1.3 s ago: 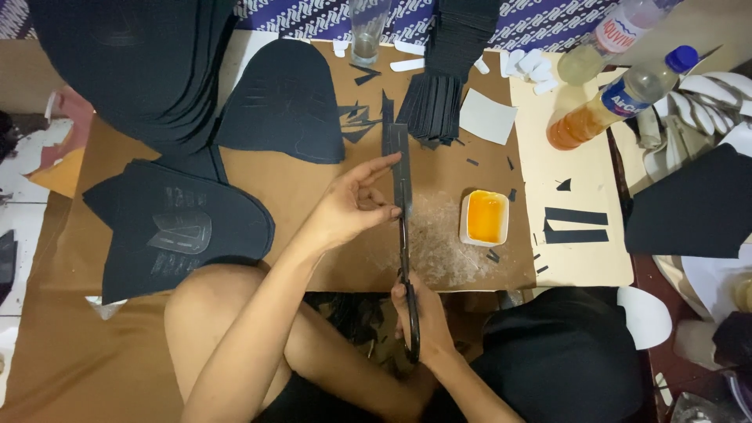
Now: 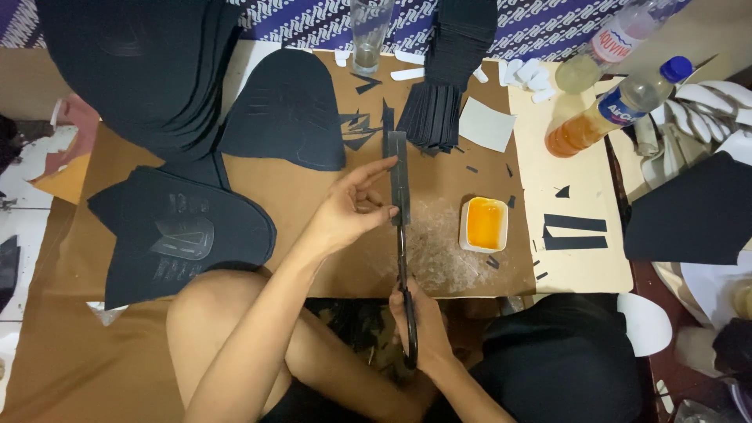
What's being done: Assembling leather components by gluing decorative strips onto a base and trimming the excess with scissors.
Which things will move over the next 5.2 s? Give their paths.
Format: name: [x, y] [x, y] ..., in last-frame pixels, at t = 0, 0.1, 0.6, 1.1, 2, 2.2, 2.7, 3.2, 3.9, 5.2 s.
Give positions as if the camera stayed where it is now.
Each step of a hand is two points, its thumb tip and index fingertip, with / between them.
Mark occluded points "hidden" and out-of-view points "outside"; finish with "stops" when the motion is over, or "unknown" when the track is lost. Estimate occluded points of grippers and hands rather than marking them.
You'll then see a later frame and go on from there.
narrow black leather strip: [399, 179] [399, 179] [399, 179] [400, 180] [396, 181] [398, 185] [402, 190] [402, 190] [404, 201] [404, 217]

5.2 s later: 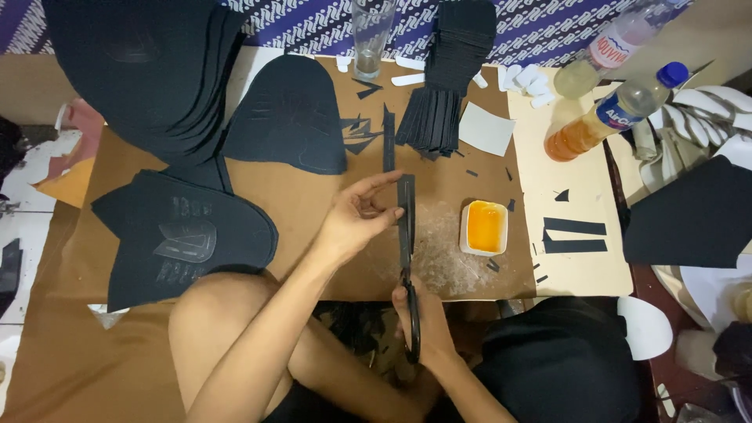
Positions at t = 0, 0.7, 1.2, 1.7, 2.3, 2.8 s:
large black-handled scissors: [408, 274] [408, 274] [410, 271] [411, 270] [409, 268] [402, 258]
narrow black leather strip: [405, 220] [404, 220] [405, 225] [405, 227] [403, 226] [389, 220]
left hand: [399, 212]/[401, 174] [400, 212]/[399, 174] [402, 218]/[405, 180] [403, 219]/[402, 183] [400, 216]/[400, 182] [391, 209]/[384, 176]
right hand: [396, 288]/[395, 302] [394, 282]/[397, 303] [398, 281]/[402, 300] [396, 276]/[396, 295] [395, 272]/[390, 289] [388, 255]/[394, 285]

